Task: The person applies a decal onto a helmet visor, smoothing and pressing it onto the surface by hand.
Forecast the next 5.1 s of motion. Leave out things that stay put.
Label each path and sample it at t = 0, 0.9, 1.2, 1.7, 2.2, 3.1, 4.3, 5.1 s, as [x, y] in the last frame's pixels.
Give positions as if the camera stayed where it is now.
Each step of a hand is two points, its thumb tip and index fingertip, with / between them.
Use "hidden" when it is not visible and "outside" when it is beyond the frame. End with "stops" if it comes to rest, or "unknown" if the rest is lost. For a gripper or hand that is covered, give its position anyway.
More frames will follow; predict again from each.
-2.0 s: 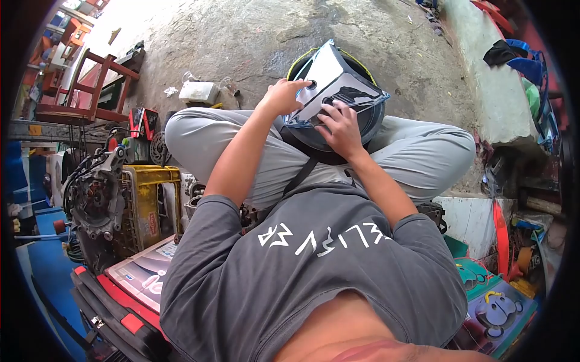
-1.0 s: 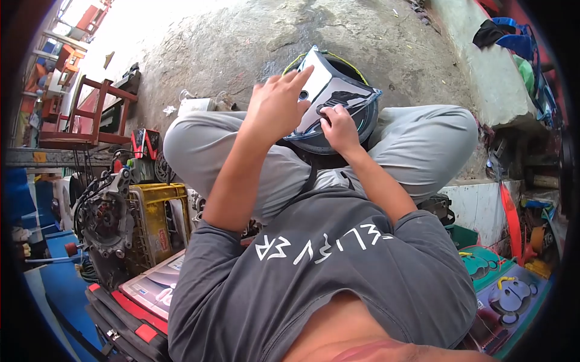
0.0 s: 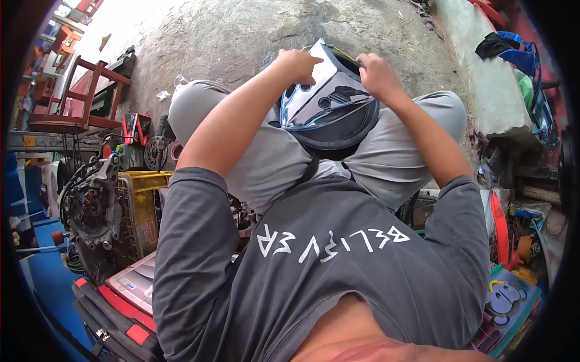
left hand: [312, 85]/[322, 62] [312, 100]/[324, 75] [312, 114]/[326, 74] [308, 126]/[326, 74] stops
right hand: [362, 67]/[359, 60] [369, 85]/[366, 80] [369, 87]/[368, 84] [376, 86]/[374, 84] [369, 86]/[366, 81] [367, 95]/[370, 84] [369, 93]/[373, 84] [372, 97]/[376, 89]

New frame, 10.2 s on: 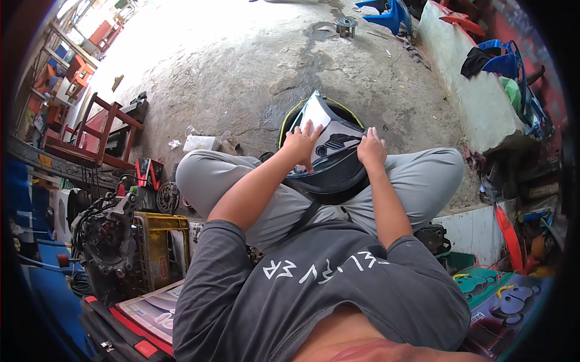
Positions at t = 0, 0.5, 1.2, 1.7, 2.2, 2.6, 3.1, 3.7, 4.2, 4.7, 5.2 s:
right hand: [364, 138]/[370, 129] [355, 131]/[372, 124] [356, 131]/[373, 127] [355, 131]/[371, 127] [354, 135]/[371, 129] [356, 133]/[369, 130] [354, 135]/[368, 130] [357, 128]/[371, 126] [356, 131]/[372, 129] stops

